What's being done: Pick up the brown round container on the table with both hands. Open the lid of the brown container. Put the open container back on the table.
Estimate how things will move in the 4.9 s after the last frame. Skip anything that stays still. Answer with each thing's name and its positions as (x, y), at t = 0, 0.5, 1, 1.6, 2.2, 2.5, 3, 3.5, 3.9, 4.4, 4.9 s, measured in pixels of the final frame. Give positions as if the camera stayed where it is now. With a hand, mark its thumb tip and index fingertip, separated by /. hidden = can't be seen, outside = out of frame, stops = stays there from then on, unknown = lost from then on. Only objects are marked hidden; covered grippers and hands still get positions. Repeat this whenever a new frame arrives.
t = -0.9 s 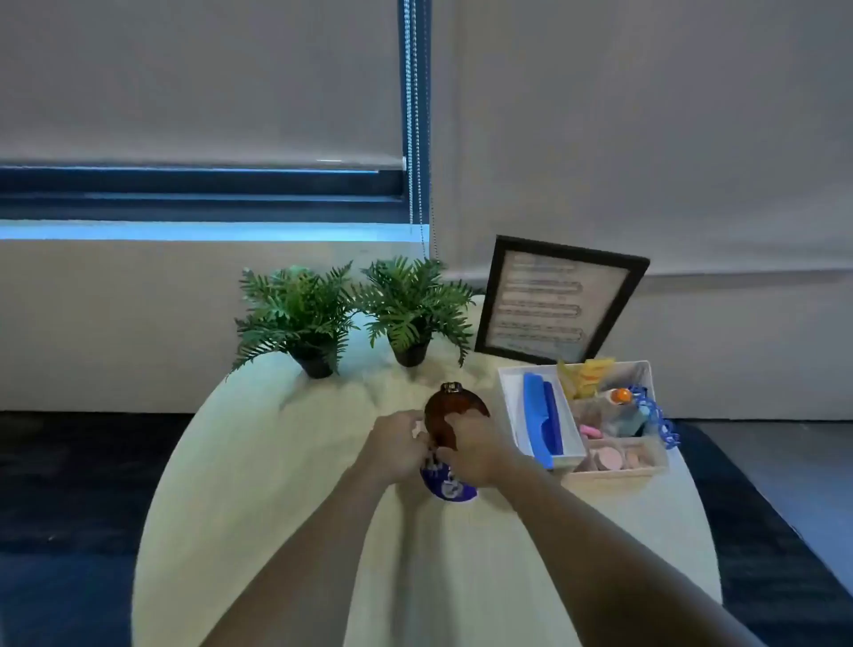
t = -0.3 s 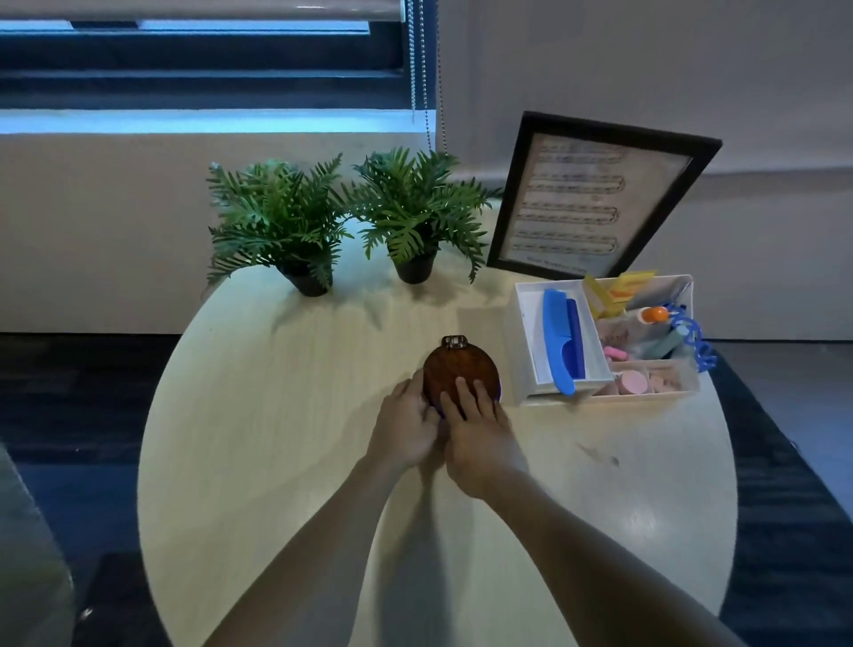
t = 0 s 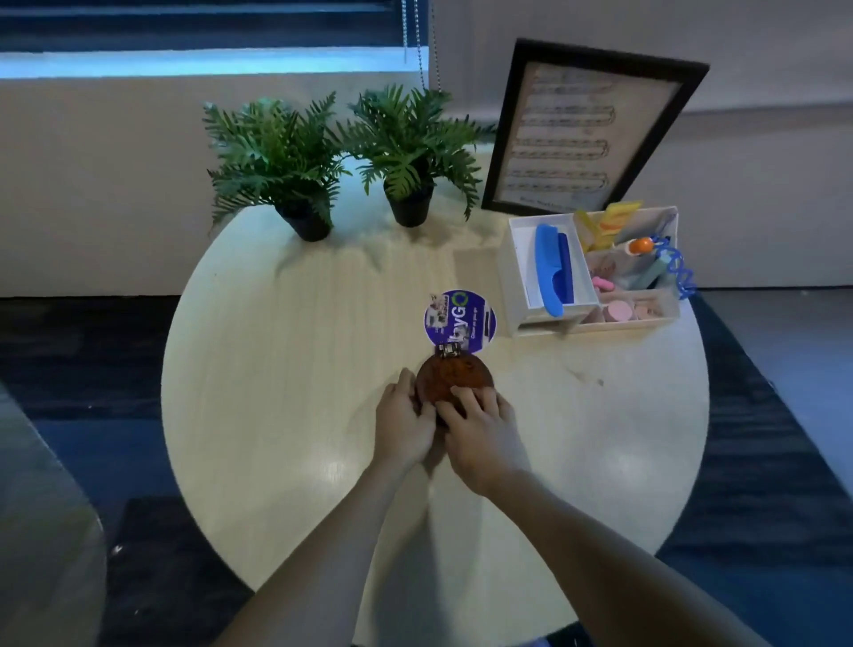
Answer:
brown round compact container with mirrored lid: (453, 386) (446, 472) (436, 411) (419, 25) outside outside (446, 112) (457, 263) (462, 271) stops
left hand: (428, 403)/(425, 396) (418, 473)/(429, 463) (395, 398)/(402, 389) outside outside (345, 2)/(503, 28) (356, 113)/(484, 144) (369, 290)/(425, 289) (446, 311)/(452, 317) (465, 334)/(463, 313) (465, 337)/(464, 316)
right hand: (449, 440)/(442, 410) (437, 522)/(447, 451) (429, 476)/(434, 390) (394, 117)/outside unknown

